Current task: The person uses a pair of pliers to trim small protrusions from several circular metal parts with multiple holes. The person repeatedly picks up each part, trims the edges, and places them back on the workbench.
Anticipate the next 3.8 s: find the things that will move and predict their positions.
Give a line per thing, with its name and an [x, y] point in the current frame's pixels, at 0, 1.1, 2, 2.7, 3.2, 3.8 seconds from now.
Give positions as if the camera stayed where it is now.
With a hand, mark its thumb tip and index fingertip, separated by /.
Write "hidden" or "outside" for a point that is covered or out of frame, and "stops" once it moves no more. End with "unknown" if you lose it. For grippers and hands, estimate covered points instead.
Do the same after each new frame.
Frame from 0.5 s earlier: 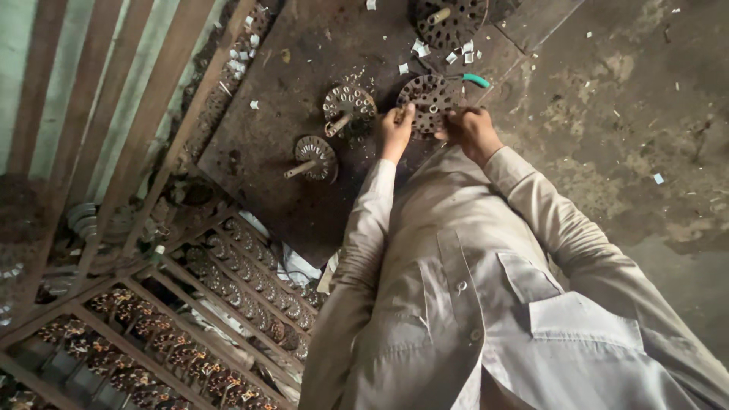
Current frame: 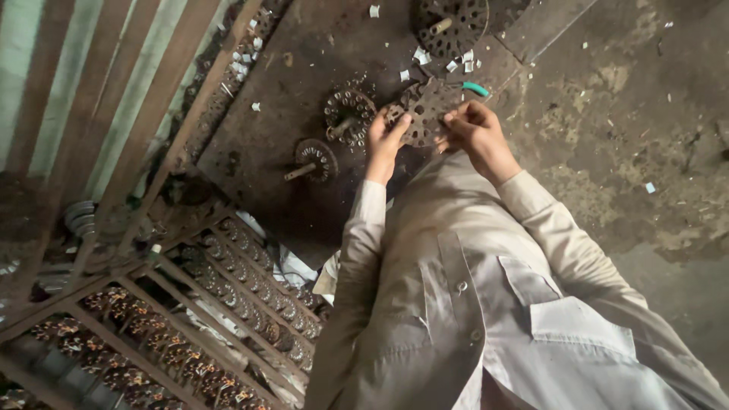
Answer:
perforated metal disc with shaft: [425, 112] [418, 116] [411, 125] [386, 108] hidden hidden
left hand: [407, 119]/[401, 106] [258, 237]/[256, 226] [393, 120]/[392, 118] [364, 112]/[358, 95] [498, 72]/outside outside
right hand: [450, 116]/[456, 120] [511, 110]/[497, 114] [548, 163]/[537, 164] [441, 97]/[433, 78] [690, 102]/[653, 80] outside

